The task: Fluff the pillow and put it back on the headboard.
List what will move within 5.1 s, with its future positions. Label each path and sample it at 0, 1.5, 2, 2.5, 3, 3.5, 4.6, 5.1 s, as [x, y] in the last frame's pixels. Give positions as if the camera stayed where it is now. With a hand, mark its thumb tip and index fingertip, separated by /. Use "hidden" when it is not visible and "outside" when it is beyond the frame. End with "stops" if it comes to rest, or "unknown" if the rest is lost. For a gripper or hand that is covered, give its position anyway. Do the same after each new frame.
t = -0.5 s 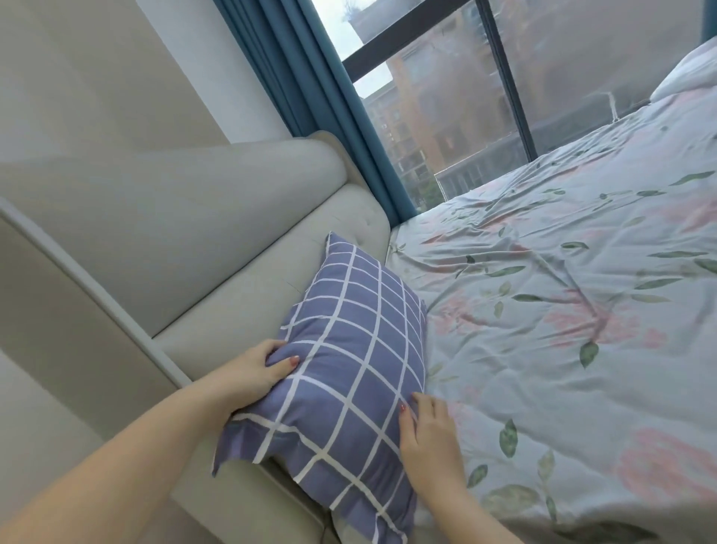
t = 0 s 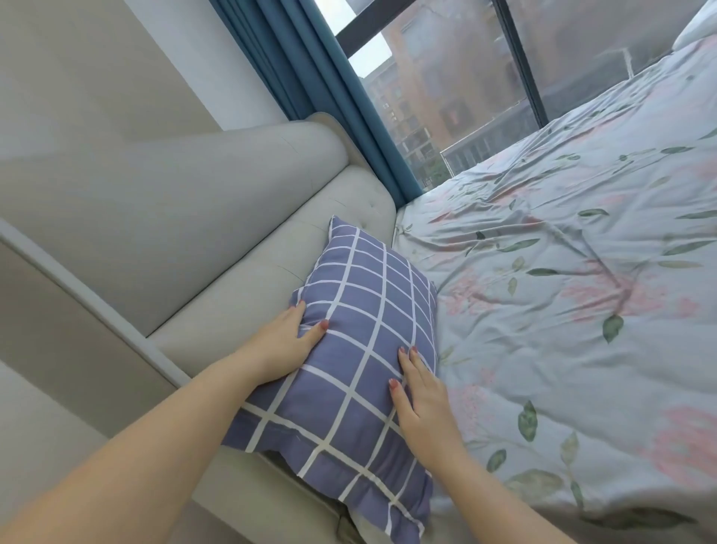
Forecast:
purple checked pillow: [358, 365] [345, 372] [340, 353] [343, 351] [356, 355] [364, 364] [358, 360] [355, 354]
left hand: [330, 319]/[307, 298] [350, 253]/[349, 253] [366, 230]/[362, 233] [366, 230]/[365, 237] [359, 268]/[347, 256] [333, 327]/[323, 302] [295, 362]/[275, 338] [392, 362]/[385, 328]
right hand: [393, 379]/[400, 346] [406, 318]/[407, 302] [404, 291]/[408, 283] [414, 293]/[418, 286] [424, 340]/[429, 331] [399, 387]/[418, 370] [389, 402]/[403, 373] [441, 350]/[450, 322]

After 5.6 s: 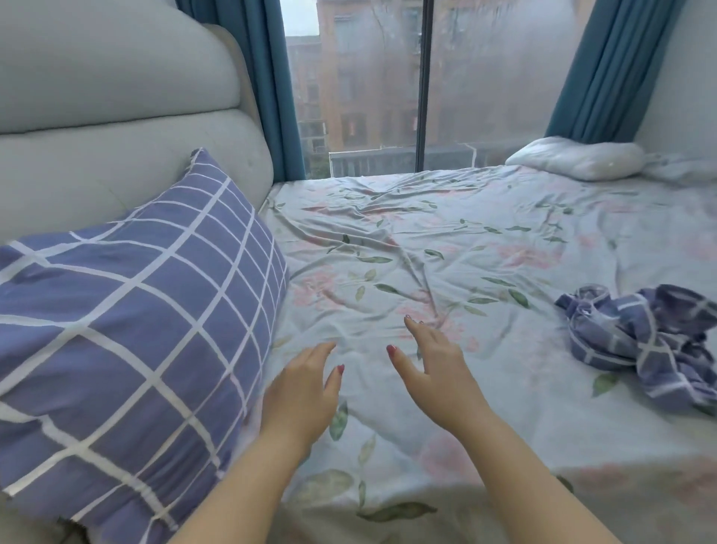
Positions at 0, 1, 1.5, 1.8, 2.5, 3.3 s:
crumpled purple checked pillowcase: [644, 339] [636, 331] [535, 310] [398, 327] [377, 384] hidden
left hand: [337, 361]/[334, 336] [396, 341]/[391, 332] [395, 341]/[387, 331] [367, 311]/[345, 296] [380, 333]/[380, 360] outside
right hand: [391, 345]/[405, 312] [568, 342]/[602, 331] [533, 309]/[534, 345] [419, 315]/[405, 349] [384, 346]/[370, 352] outside

